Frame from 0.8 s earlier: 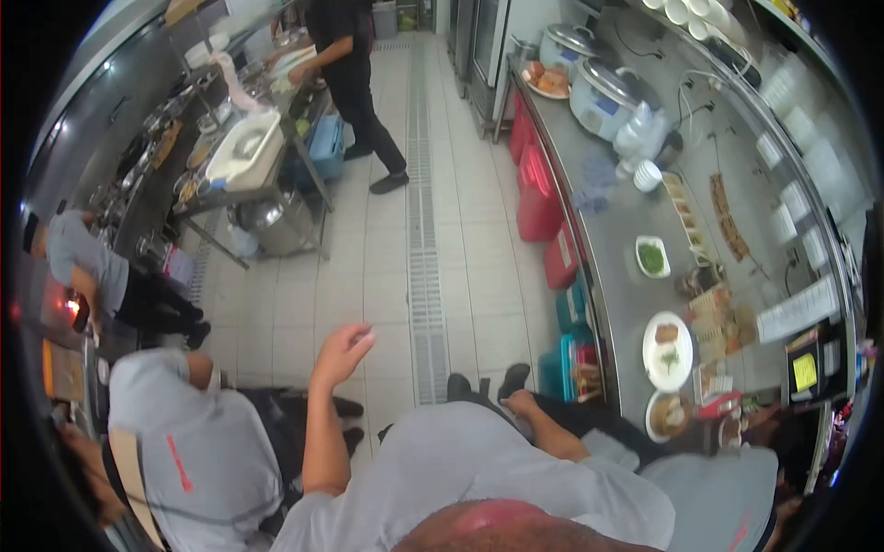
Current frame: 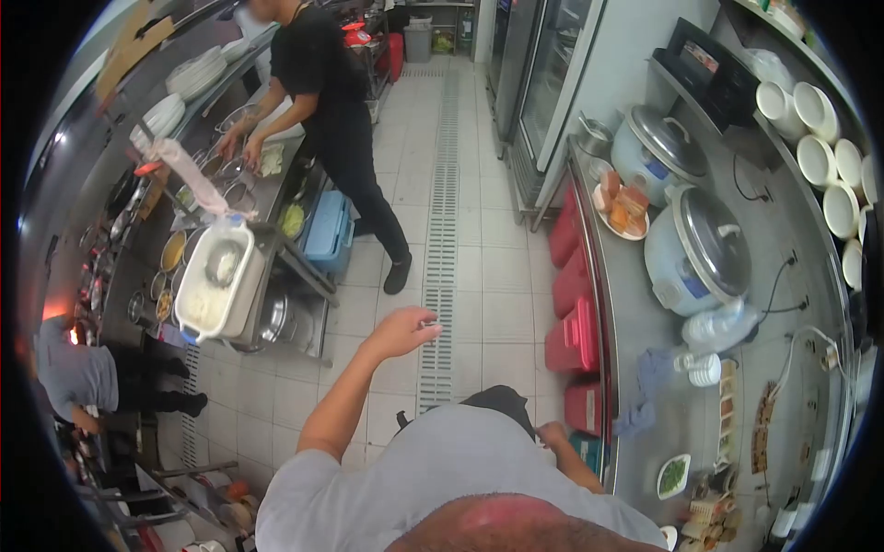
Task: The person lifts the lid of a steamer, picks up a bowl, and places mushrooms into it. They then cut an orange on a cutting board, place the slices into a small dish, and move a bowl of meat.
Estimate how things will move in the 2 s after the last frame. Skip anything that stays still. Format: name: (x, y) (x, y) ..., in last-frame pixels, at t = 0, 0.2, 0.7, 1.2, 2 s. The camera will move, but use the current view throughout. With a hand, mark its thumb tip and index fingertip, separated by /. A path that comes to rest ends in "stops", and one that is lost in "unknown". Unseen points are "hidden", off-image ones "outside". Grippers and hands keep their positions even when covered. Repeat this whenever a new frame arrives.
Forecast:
left hand: (437, 330)/(431, 320) (453, 271)/(444, 264) (456, 172)/(447, 175) (442, 99)/(437, 103) (426, 78)/(422, 83)
right hand: (530, 430)/(536, 437) (538, 396)/(545, 398) (532, 197)/(535, 198) (535, 120)/(539, 120) (479, 75)/(483, 78)

